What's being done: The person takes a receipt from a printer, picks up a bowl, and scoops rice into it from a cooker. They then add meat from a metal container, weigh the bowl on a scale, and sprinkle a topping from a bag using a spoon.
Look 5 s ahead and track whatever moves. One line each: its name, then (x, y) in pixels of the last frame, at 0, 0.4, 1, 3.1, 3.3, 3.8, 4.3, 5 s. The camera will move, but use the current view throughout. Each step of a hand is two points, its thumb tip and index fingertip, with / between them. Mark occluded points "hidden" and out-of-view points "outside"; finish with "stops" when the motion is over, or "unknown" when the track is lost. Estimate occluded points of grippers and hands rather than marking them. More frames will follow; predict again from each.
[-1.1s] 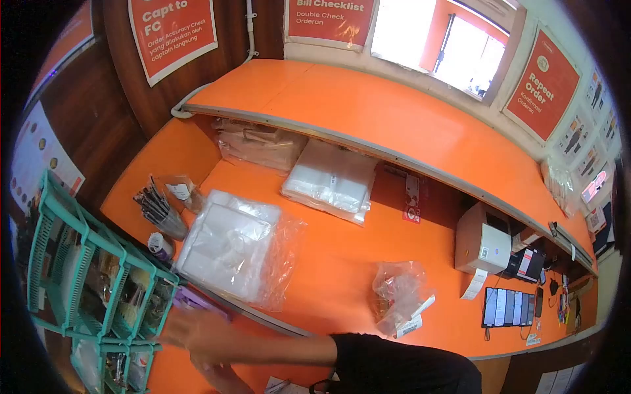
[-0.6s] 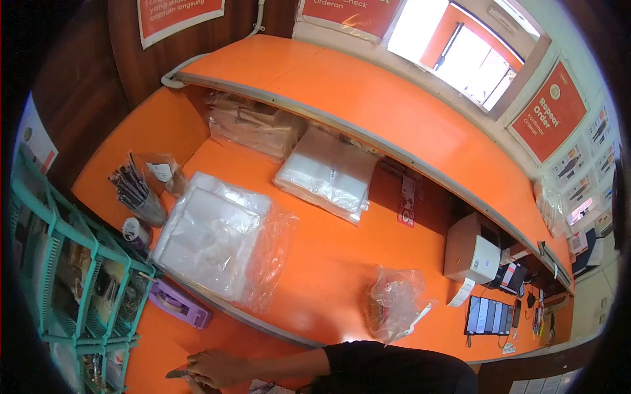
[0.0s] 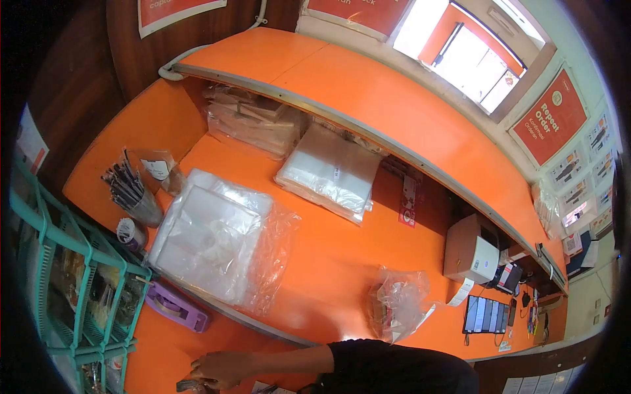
clear labeled pouch of brown topping: (195, 385) (203, 343) (197, 345) outside outside outside outside outside
left hand: outside/(218, 390) (201, 380)/(200, 371) (212, 363)/(204, 359) outside outside outside unknown
right hand: (207, 385)/(207, 381) (207, 375)/(191, 361) (195, 323)/(190, 312) outside outside unknown

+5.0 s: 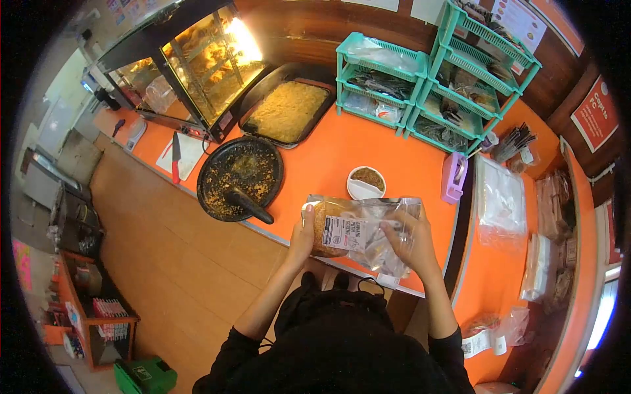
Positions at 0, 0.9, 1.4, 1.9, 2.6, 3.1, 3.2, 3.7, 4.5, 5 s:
clear labeled pouch of brown topping: (359, 230) (341, 206) (334, 186) (331, 184) (317, 178) (317, 181) stops
small white plastic spoon: hidden (372, 204) (371, 185) (385, 174) (384, 179) (378, 179) (382, 179) (387, 184) (396, 186) (391, 181)
left hand: (307, 208)/(324, 211) (297, 186)/(311, 192) (295, 175)/(309, 181) (292, 174)/(304, 183) (284, 182)/(301, 184) (285, 185)/(302, 191) stops
right hand: (384, 231)/(388, 223) (383, 206)/(385, 204) (381, 185)/(381, 189) (396, 174)/(394, 179) (392, 180)/(392, 185) (387, 180)/(387, 185) (390, 180)/(389, 185) (395, 184)/(395, 189) (404, 186)/(404, 191) (400, 181)/(400, 185)

